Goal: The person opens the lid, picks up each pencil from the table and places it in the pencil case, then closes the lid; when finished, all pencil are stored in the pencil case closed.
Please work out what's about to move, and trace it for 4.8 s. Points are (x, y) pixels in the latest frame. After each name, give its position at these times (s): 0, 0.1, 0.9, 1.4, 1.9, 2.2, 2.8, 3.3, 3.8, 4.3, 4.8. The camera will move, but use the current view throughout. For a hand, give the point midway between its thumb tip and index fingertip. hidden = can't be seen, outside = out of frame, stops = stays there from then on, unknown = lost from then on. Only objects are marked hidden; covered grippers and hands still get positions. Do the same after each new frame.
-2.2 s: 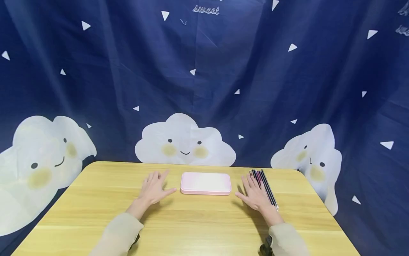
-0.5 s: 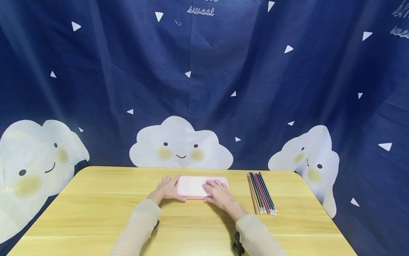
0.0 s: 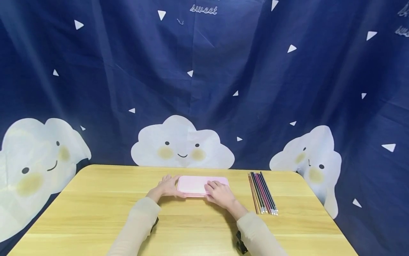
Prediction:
right hand: (204, 192) (204, 191) (205, 190) (208, 183) (218, 171) (219, 169) (225, 175) (223, 183) stops

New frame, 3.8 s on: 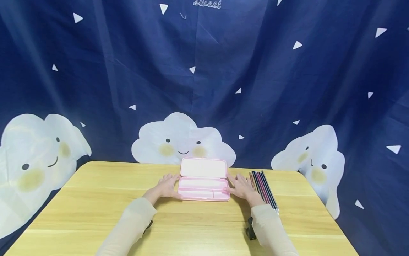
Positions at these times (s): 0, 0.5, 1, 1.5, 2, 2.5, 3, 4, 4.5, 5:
reddish-orange pencil: (252, 185) (252, 185) (252, 185) (252, 185) (252, 185) (252, 185) (253, 193) (247, 191) (245, 187) (239, 185)
right hand: (224, 182) (224, 182) (225, 182) (236, 181) (246, 184) (250, 188) (249, 192) (245, 189) (243, 187) (234, 183)

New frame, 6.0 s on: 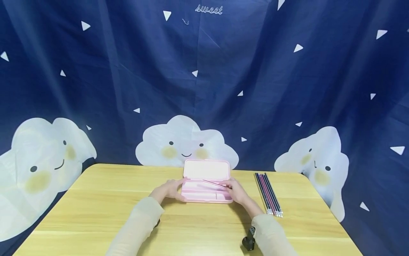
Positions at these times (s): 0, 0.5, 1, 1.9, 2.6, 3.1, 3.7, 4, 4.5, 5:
reddish-orange pencil: (223, 186) (213, 187) (209, 189) stops
yellow pencil: (260, 194) (260, 194) (260, 194) (260, 194) (260, 194) (260, 194) (260, 194) (260, 194) (255, 192) (248, 194)
right hand: (221, 188) (213, 189) (210, 192) (211, 191) (225, 184) (241, 180) (253, 183) (255, 189) (256, 195) (251, 194)

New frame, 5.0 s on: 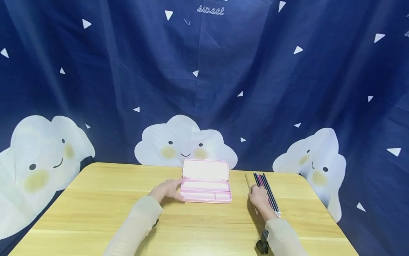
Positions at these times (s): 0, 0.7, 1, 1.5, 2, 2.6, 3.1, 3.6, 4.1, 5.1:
yellow pencil: (251, 193) (248, 192) (246, 186) (239, 182) (225, 183) (213, 186) (207, 186) stops
right hand: (250, 194) (247, 192) (245, 187) (236, 184) (225, 185) (216, 188) (209, 188) (207, 188) (207, 189) (212, 187)

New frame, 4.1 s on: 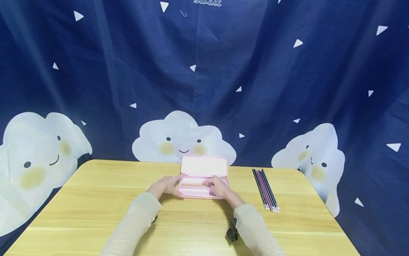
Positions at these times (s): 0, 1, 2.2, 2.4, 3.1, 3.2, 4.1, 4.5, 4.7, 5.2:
dark green pencil: (259, 190) (259, 190) (259, 190) (259, 190) (259, 189) (258, 189) (251, 188) (249, 189) (248, 189) (250, 185)
right hand: (206, 186) (211, 184) (253, 180) (254, 181) (256, 187) (256, 188) (252, 189) (248, 190) (249, 190) (248, 185)

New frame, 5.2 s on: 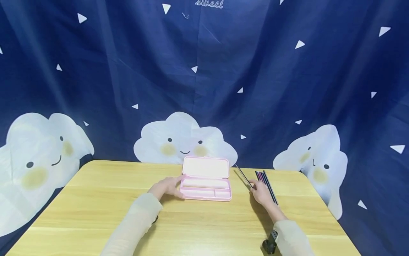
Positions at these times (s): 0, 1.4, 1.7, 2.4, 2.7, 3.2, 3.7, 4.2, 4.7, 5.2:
dark green pencil: (251, 185) (220, 180) (214, 180) (208, 183) (205, 184) stops
right hand: (250, 186) (223, 183) (218, 184) (212, 185) (209, 185) (208, 185) (209, 185) (212, 184) (224, 185) (236, 186)

